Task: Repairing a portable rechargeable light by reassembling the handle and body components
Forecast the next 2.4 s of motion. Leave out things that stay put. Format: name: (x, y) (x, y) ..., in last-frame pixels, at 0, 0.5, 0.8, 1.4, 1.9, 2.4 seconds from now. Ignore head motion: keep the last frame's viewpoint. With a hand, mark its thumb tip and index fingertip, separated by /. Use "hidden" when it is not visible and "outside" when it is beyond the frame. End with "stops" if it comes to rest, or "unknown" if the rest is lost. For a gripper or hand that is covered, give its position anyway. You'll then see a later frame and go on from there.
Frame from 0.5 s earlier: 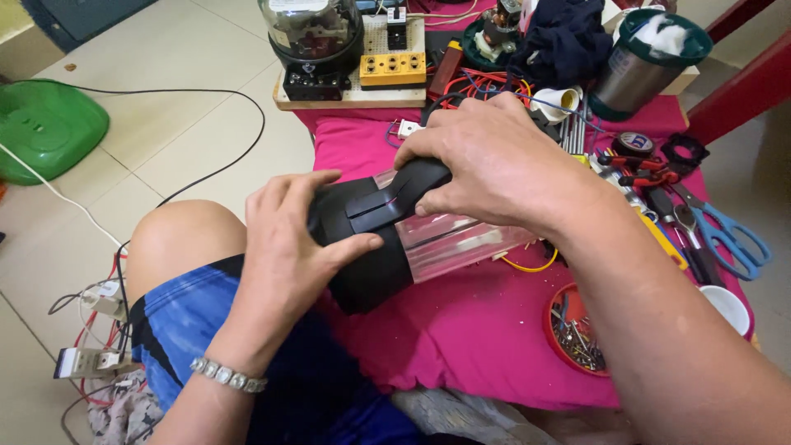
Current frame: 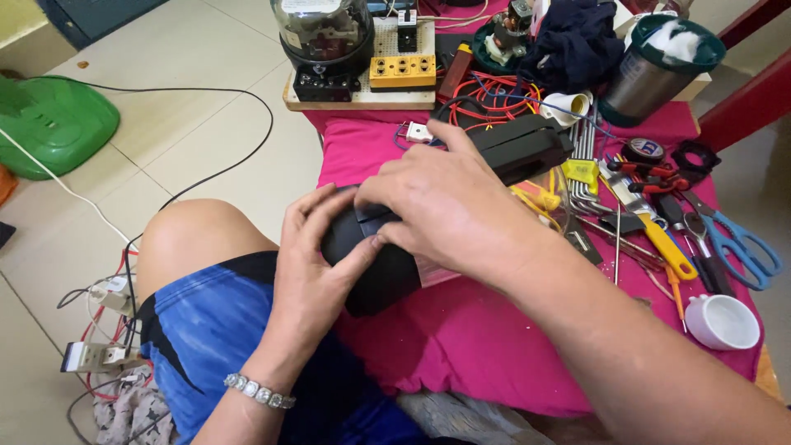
left hand: (378, 243)/(356, 195) (370, 244)/(358, 209) (371, 242)/(357, 207) (370, 241)/(357, 208) (368, 239)/(356, 204) (367, 242)/(334, 192)
right hand: (388, 232)/(372, 210) (407, 225)/(378, 204) (460, 145)/(465, 95) (483, 113)/(495, 136) (484, 107)/(488, 120) (359, 200)/(402, 182)

